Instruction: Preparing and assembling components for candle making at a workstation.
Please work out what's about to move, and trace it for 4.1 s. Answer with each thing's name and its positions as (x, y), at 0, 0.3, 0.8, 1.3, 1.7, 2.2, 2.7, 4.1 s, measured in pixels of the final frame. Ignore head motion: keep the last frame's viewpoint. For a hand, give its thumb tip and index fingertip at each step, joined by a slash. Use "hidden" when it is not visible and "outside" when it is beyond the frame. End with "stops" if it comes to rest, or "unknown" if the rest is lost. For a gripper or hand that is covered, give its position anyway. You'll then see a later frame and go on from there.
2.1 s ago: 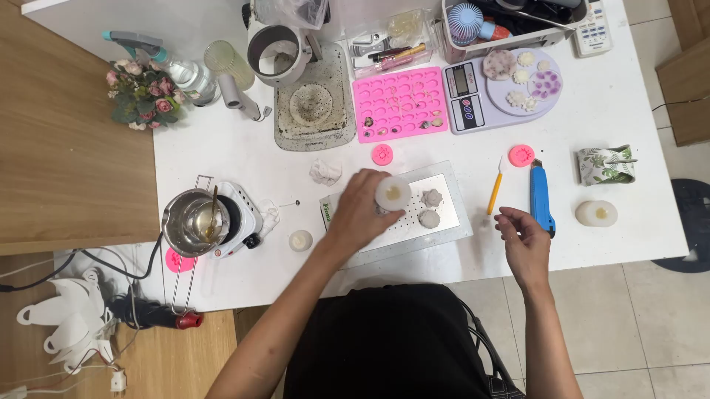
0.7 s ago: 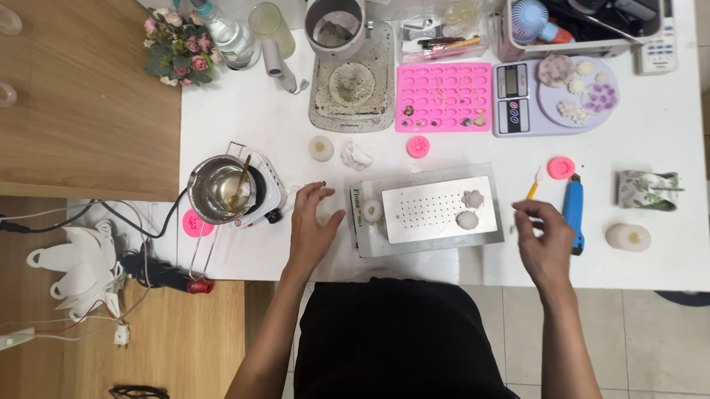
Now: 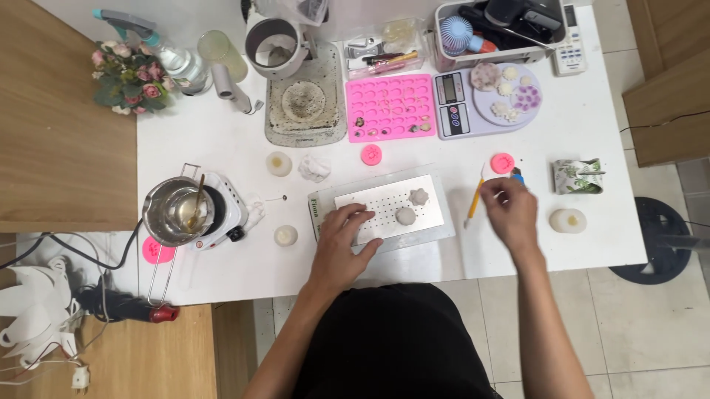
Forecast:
small white wax flower: (405, 215) (405, 215) (405, 215) (422, 208) (424, 208) (411, 203) stops
wooden-handled awl: hidden hidden hidden (416, 64) (420, 37) (478, 185) (447, 202) (425, 197)
left hand: (379, 241)/(371, 215) (412, 236)/(404, 202) (430, 231)/(420, 203) (424, 222)/(414, 205) (424, 220)/(415, 205) (418, 217)/(409, 197) stops
right hand: (481, 193)/(484, 188) (488, 142)/(485, 135) (421, 67)/(418, 51) (419, 75)/(420, 63) (421, 37)/(423, 38) (494, 179)/(491, 177) (452, 199)/(454, 195) (414, 203)/(426, 197)

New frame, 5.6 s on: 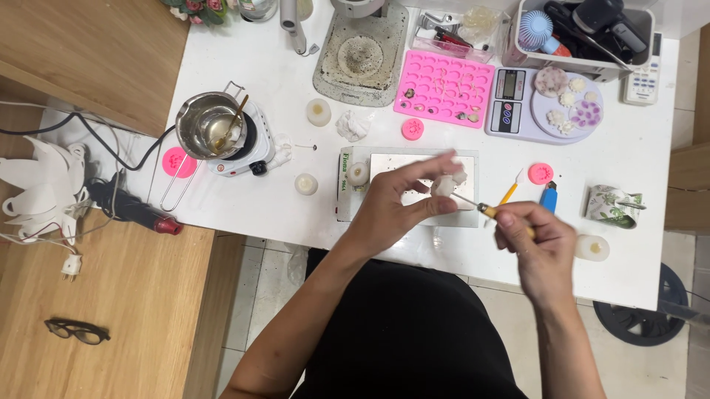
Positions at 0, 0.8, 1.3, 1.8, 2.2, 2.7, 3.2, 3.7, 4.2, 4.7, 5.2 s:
small white wax flower: (445, 185) (446, 189) (447, 190) (446, 188) (444, 187) (446, 191) (424, 188) (436, 192) stops
wooden-handled awl: (490, 212) (460, 174) (457, 171) (462, 169) (453, 168) (494, 158) (531, 182) (507, 183) (530, 171) stops
left hand: (454, 211)/(455, 163) (417, 222)/(420, 187) (454, 210)/(447, 178) (453, 203)/(448, 182) (452, 202)/(446, 184) (450, 205)/(445, 186) (425, 207)/(418, 191) (337, 216)/(327, 210) (347, 219)/(342, 206) (393, 182)/(385, 168) (410, 198)/(412, 186)
right hand: (504, 216)/(497, 216) (463, 188)/(469, 182) (458, 187)/(460, 182) (456, 186)/(458, 179) (455, 185)/(465, 178) (507, 160)/(508, 163) (514, 194)/(521, 177) (492, 185)/(494, 175) (446, 87)/(446, 85) (439, 93)/(439, 93) (444, 78)/(449, 78)

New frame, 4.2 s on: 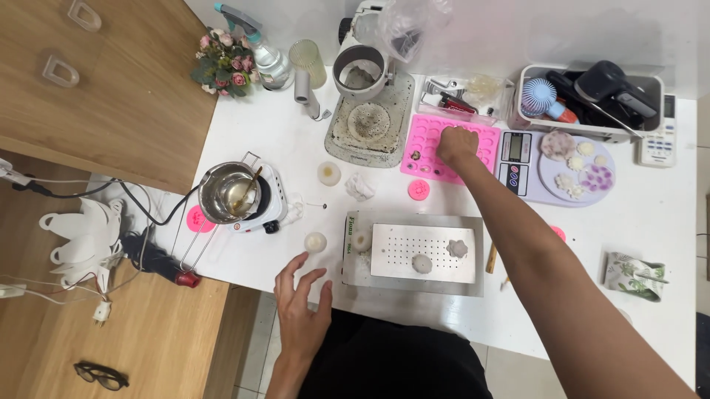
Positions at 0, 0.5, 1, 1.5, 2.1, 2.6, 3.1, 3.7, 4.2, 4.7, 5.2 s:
small white wax flower: (422, 263) (422, 263) (422, 263) (416, 256) (408, 246) (409, 269) (415, 269) hidden hidden hidden hidden
short white candle wick: hidden hidden (438, 138) (514, 243) (455, 262) (421, 276) (422, 275) (471, 266) (455, 284) (434, 285) (426, 283)
left hand: (329, 284)/(325, 272) (390, 238)/(382, 225) (405, 256)/(407, 244) (426, 280)/(434, 255) (391, 242)/(416, 224) (393, 271)/(414, 248) (409, 275)/(421, 252) (416, 268)/(422, 251) (450, 294)/(448, 281) (425, 283)/(425, 278) (416, 284)/(416, 281)
right hand: (445, 146)/(445, 144) (438, 151)/(438, 151) (439, 141)/(444, 140) (521, 248)/(512, 246) (464, 270)/(462, 264) (422, 279)/(425, 276) (425, 276)/(429, 276) (485, 269)/(477, 269) (471, 280)/(457, 285) (440, 294)/(441, 283) (432, 287)/(432, 279)

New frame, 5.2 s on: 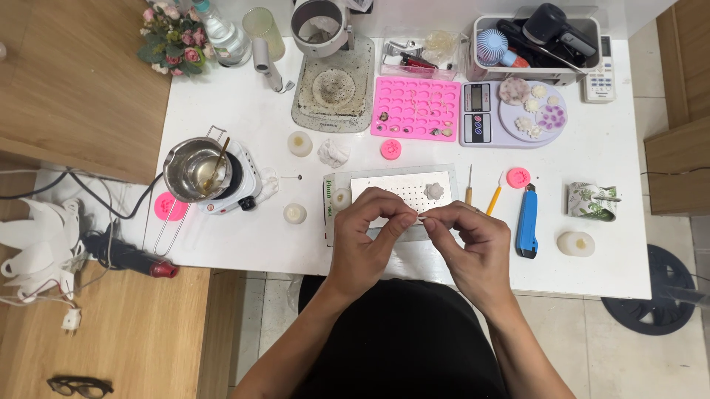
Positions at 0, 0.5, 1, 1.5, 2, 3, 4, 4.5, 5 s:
small white wax flower: hidden (399, 207) (399, 207) (399, 207) (397, 208) (392, 210) (388, 194) (351, 181) (346, 180)
short white candle wick: (420, 218) (227, 185) (198, 169) (192, 152) (327, 194) (432, 193) (398, 199) (400, 211) (402, 218)
left hand: (412, 217)/(411, 216) (218, 186)/(223, 186) (123, 160)/(134, 161) (185, 150)/(194, 157) (327, 197)/(321, 195) (400, 228)/(399, 197) (373, 195)/(391, 181) (334, 180)/(354, 167) (330, 178)/(348, 164)
right hand: (426, 223)/(425, 216) (235, 185)/(237, 183) (209, 168)/(192, 159) (184, 162)/(189, 150) (340, 198)/(326, 202) (436, 198)/(436, 191) (402, 204)/(405, 202) (397, 221)/(399, 220) (462, 204)/(480, 196)

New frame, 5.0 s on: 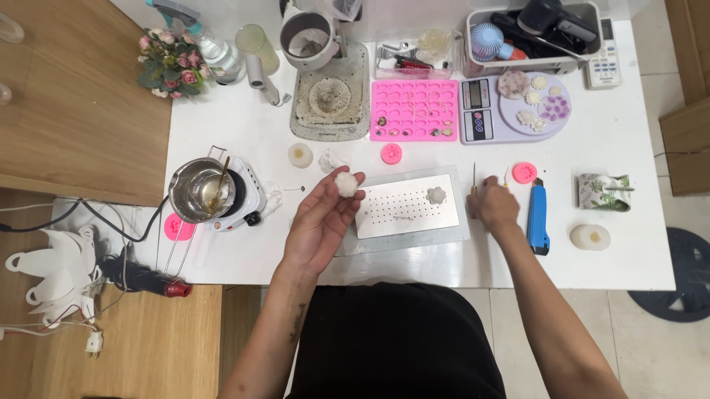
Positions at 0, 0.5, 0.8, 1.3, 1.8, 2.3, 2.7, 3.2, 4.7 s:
small white wax flower: (346, 184) (357, 167) (363, 167) (365, 172) (295, 171) (182, 205) (149, 209) (169, 183) (180, 188)
wooden-handled awl: (474, 191) (444, 198) (412, 198) (403, 200) (339, 202) (247, 222) (197, 225) (178, 198) (211, 185)
left hand: (328, 185)/(346, 169) (335, 164)/(362, 149) (340, 164)/(369, 148) (350, 174)/(370, 155) (276, 175)/(299, 146) (189, 212)/(207, 181) (155, 212)/(175, 189) (149, 185)/(182, 165) (167, 183)/(179, 174)
right hand: (470, 196)/(489, 186) (452, 198)/(441, 182) (426, 206)/(414, 187) (420, 210)/(404, 191) (343, 212)/(340, 199) (261, 225)/(260, 214) (216, 223)/(215, 215) (190, 194)/(189, 189) (219, 192)/(225, 179)

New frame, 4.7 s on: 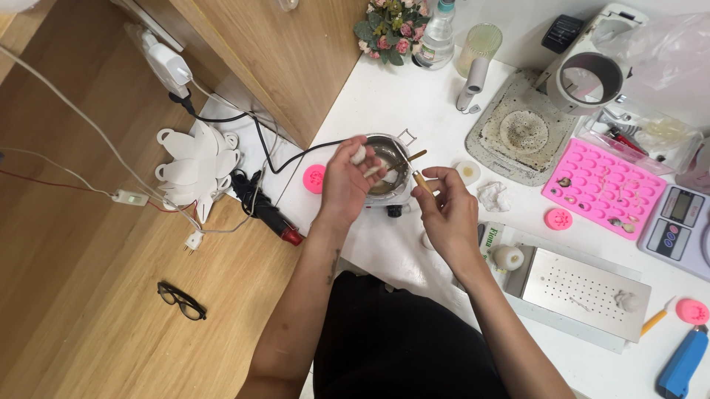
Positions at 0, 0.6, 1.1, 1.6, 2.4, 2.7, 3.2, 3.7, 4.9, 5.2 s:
small white wax flower: (358, 154) hidden hidden hidden hidden hidden (372, 151) (342, 172) (327, 206) (327, 207)
wooden-handled awl: (419, 180) (399, 177) (401, 184) (412, 188) (399, 188) (409, 205) (433, 196) (467, 197) (454, 190) (454, 190)
left hand: (354, 145)/(363, 139) (393, 167)/(396, 168) (384, 158)/(385, 164) (373, 154)/(380, 154) (369, 168)/(378, 161) (372, 161)/(371, 176) (367, 154)/(377, 148) (340, 160)/(353, 172) (347, 207)/(339, 205) (345, 205)/(337, 210)
right hand: (417, 188)/(425, 176) (405, 185)/(400, 183) (406, 192)/(400, 190) (414, 196)/(412, 193) (402, 192)/(401, 190) (409, 203)/(413, 205) (439, 203)/(436, 200) (453, 207)/(458, 184) (451, 182)/(448, 186) (450, 183)/(448, 187)

